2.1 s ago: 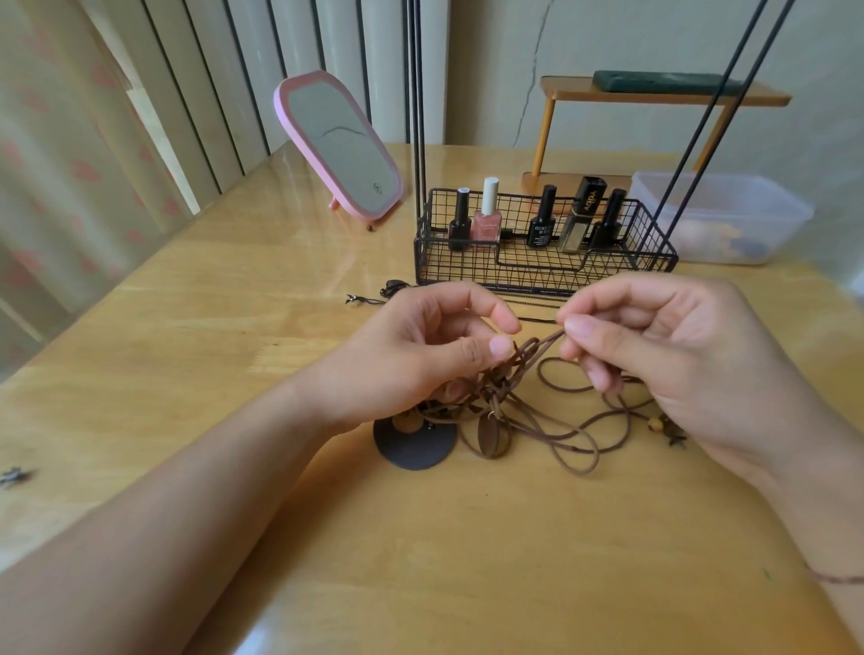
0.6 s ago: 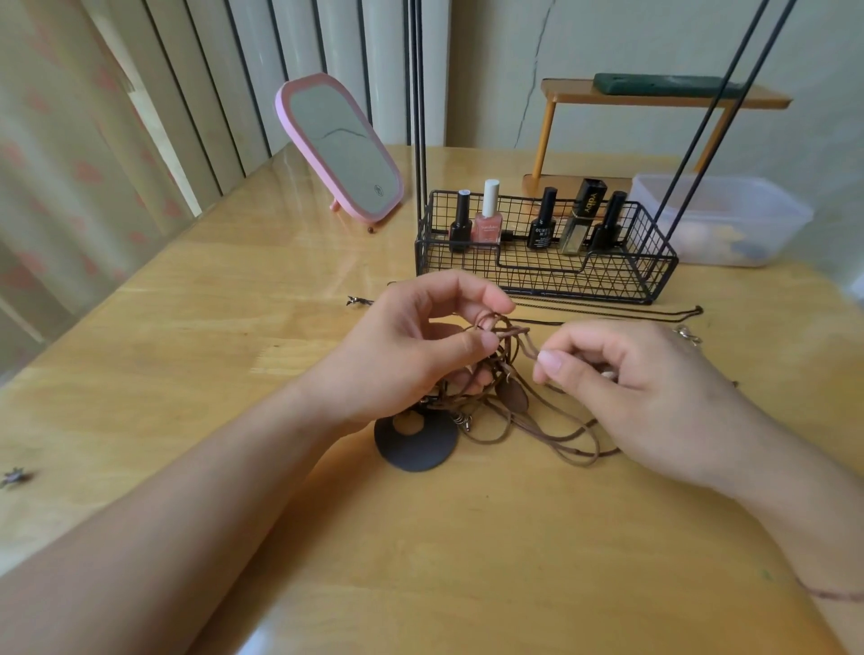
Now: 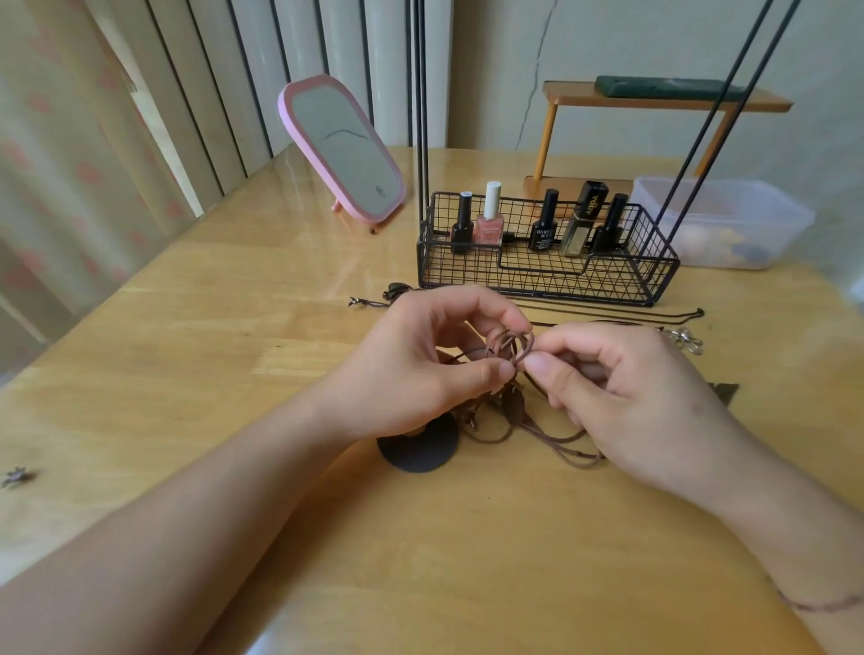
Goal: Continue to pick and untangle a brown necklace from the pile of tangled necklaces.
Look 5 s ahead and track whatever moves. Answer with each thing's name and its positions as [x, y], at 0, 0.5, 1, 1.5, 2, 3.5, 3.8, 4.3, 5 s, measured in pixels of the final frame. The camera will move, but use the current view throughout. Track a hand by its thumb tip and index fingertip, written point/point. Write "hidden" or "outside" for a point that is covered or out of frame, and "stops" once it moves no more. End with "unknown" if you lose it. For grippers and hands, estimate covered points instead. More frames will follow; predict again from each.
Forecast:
tangled bunch of brown cord necklaces: [499, 392] [498, 398] [498, 396] [497, 396] [504, 403] [518, 406] [529, 411] [524, 405] [510, 391]
left hand: [510, 369]/[522, 338] [514, 356]/[514, 365] [512, 351]/[511, 367] [512, 344]/[529, 320] [513, 352]/[515, 348] [523, 354]/[516, 353] [537, 381]/[532, 382] [531, 367]/[524, 402] [509, 337]/[501, 377]
right hand: [523, 360]/[520, 383] [533, 337]/[537, 405] [542, 348]/[544, 406] [552, 328]/[541, 383] [541, 345]/[538, 399] [548, 331]/[544, 362] [643, 279]/[632, 299] [633, 259]/[628, 304] [644, 268]/[627, 261]

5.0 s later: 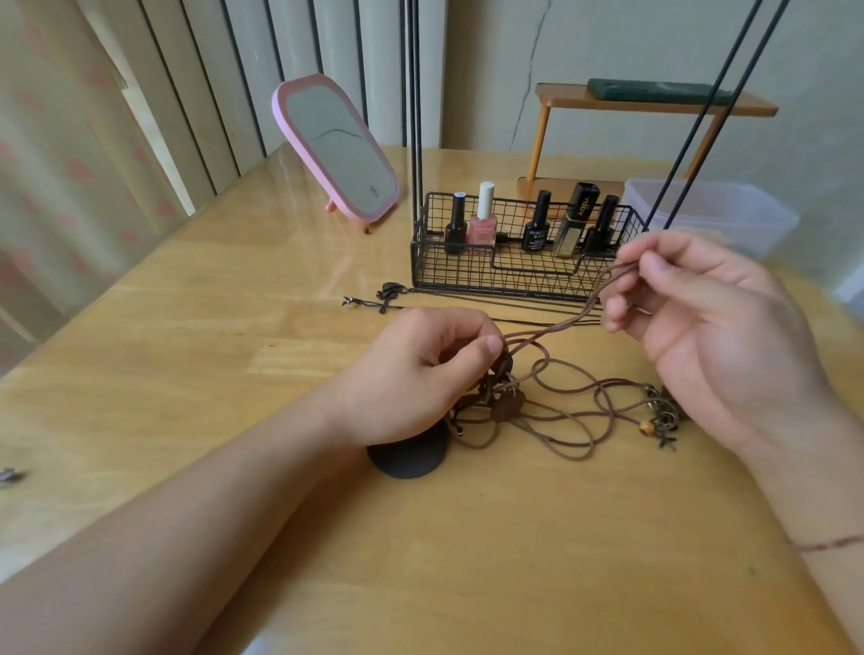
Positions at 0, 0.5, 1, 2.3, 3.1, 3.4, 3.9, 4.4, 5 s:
tangled bunch of brown cord necklaces: [502, 389] [513, 395] [514, 383] [462, 346] [418, 346] [431, 360] [437, 369] [467, 375] [466, 371]
left hand: [502, 336]/[493, 376] [506, 366]/[516, 375] [511, 369]/[520, 338] [439, 281]/[457, 283] [397, 281]/[421, 287] [448, 318]/[416, 313] [409, 329]/[440, 324] [460, 363]/[478, 357] [460, 345]/[481, 342]
right hand: [633, 268]/[617, 261] [631, 285]/[610, 266] [707, 234]/[727, 203] [587, 394]/[590, 360] [843, 164]/[804, 238] unknown

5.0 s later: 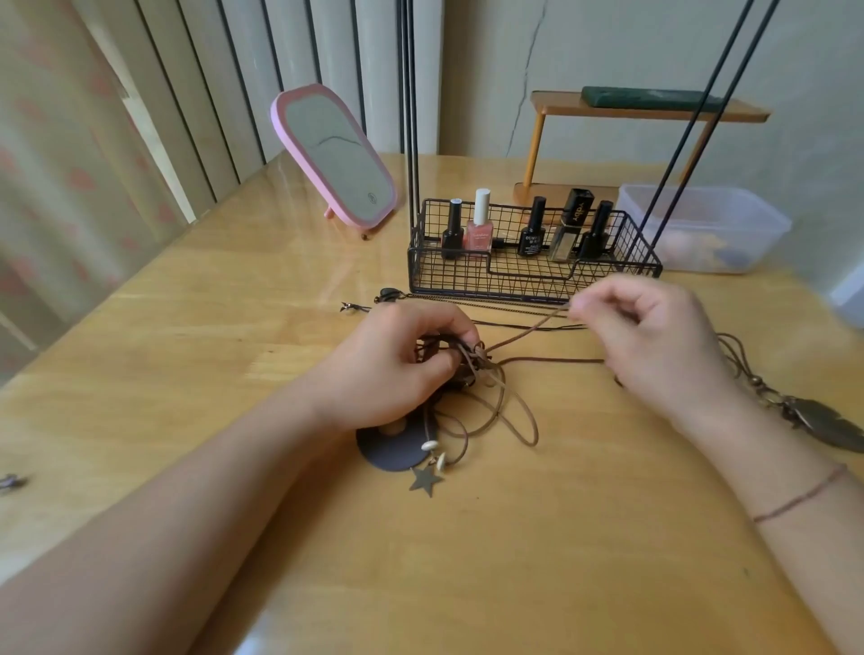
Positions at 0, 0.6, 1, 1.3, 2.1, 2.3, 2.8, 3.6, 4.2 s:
tangled bunch of brown cord necklaces: [462, 375] [461, 373] [464, 366] [465, 367] [461, 371] [460, 374] [476, 392] [489, 381] [483, 385]
left hand: [456, 350]/[476, 347] [457, 341]/[464, 345] [461, 340]/[465, 343] [480, 364]/[448, 355] [462, 362]/[446, 346] [448, 358]/[445, 347] [503, 367]/[474, 362] [489, 375]/[494, 360] [480, 366]/[494, 346]
right hand: [569, 297]/[565, 310] [552, 322]/[541, 338] [669, 237]/[674, 293] [758, 198]/[724, 272] [477, 381]/[488, 362] [494, 399]/[497, 368] [511, 368]/[505, 365] [556, 316]/[554, 329] [511, 350]/[521, 362]

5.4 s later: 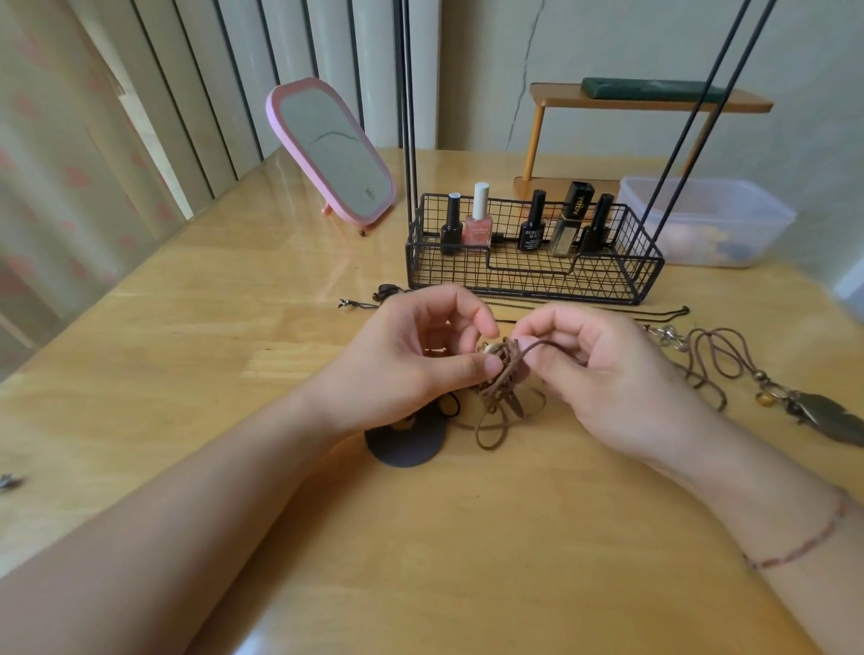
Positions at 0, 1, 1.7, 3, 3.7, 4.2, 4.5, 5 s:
tangled bunch of brown cord necklaces: [494, 380] [470, 370] [463, 368] [467, 378] [465, 376] [469, 377] [464, 380] [475, 395]
left hand: [500, 366]/[494, 341] [477, 337]/[475, 330] [469, 336]/[475, 303] [468, 368]/[490, 308] [466, 340]/[483, 298] [486, 338]/[504, 321] [480, 319]/[493, 323] [502, 335]/[500, 347]
right hand: [511, 344]/[505, 354] [524, 339]/[516, 325] [519, 358]/[510, 356] [535, 337]/[526, 344] [543, 331]/[537, 337] [547, 343]/[532, 344] [540, 355]/[531, 362] [510, 365]/[506, 341]

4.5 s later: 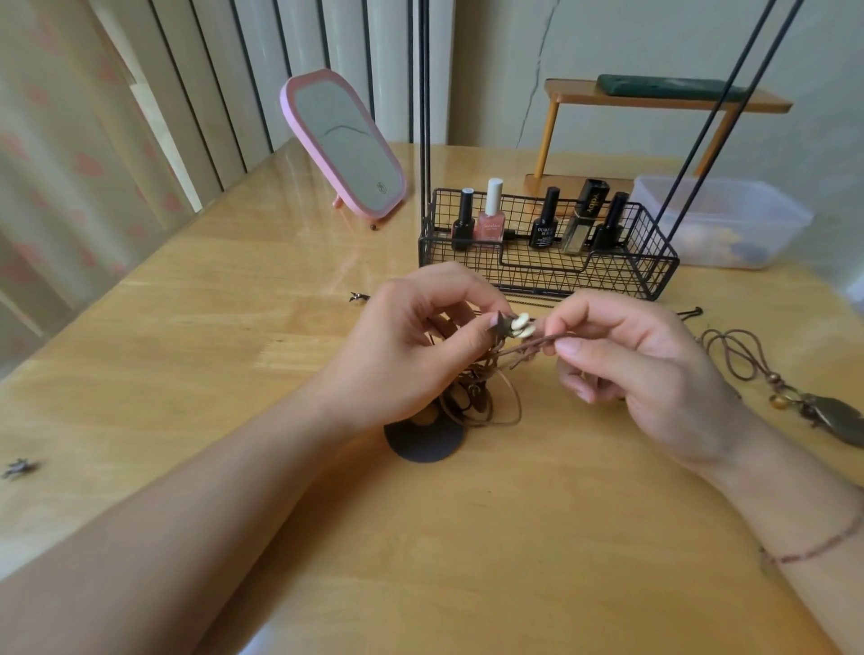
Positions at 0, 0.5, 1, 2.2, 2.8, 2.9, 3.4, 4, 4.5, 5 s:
tangled bunch of brown cord necklaces: [479, 375] [491, 391] [496, 396] [485, 379] [504, 405] [503, 409] [481, 388] [476, 357] [446, 350] [456, 353]
left hand: [497, 315]/[510, 319] [520, 331]/[516, 343] [518, 343]/[520, 358] [495, 309]/[485, 313] [528, 364]/[536, 348] [531, 377]/[542, 353] [514, 361]/[493, 341] [417, 254]/[412, 267] [317, 226]/[315, 241] [384, 286]/[381, 288]
right hand: [557, 352]/[548, 359] [528, 361]/[523, 337] [534, 366]/[534, 372] [560, 340]/[561, 359] [556, 331]/[549, 348] [560, 328]/[552, 347] [569, 320]/[571, 361] [593, 319]/[612, 363] [584, 364]/[660, 381] [630, 366]/[678, 372]

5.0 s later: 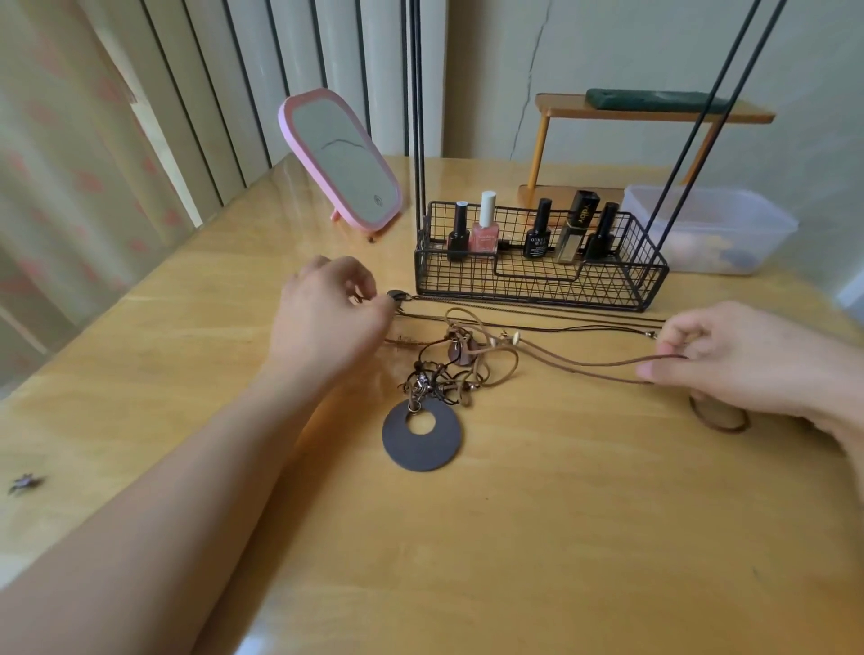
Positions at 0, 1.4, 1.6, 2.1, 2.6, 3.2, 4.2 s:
tangled bunch of brown cord necklaces: [452, 362] [514, 383] [531, 388] [480, 367] [448, 366] [452, 356] [489, 382]
left hand: [381, 298]/[378, 300] [552, 378]/[525, 377] [535, 392]/[528, 382] [489, 348]/[483, 346] [428, 337]/[443, 331] [438, 304]/[458, 297] [468, 360]/[441, 384]
right hand: [623, 372]/[670, 377] [564, 300]/[555, 312] [606, 270]/[596, 283] [568, 323]/[571, 338] [519, 345]/[527, 358] [521, 342]/[501, 365] [637, 277]/[658, 308]

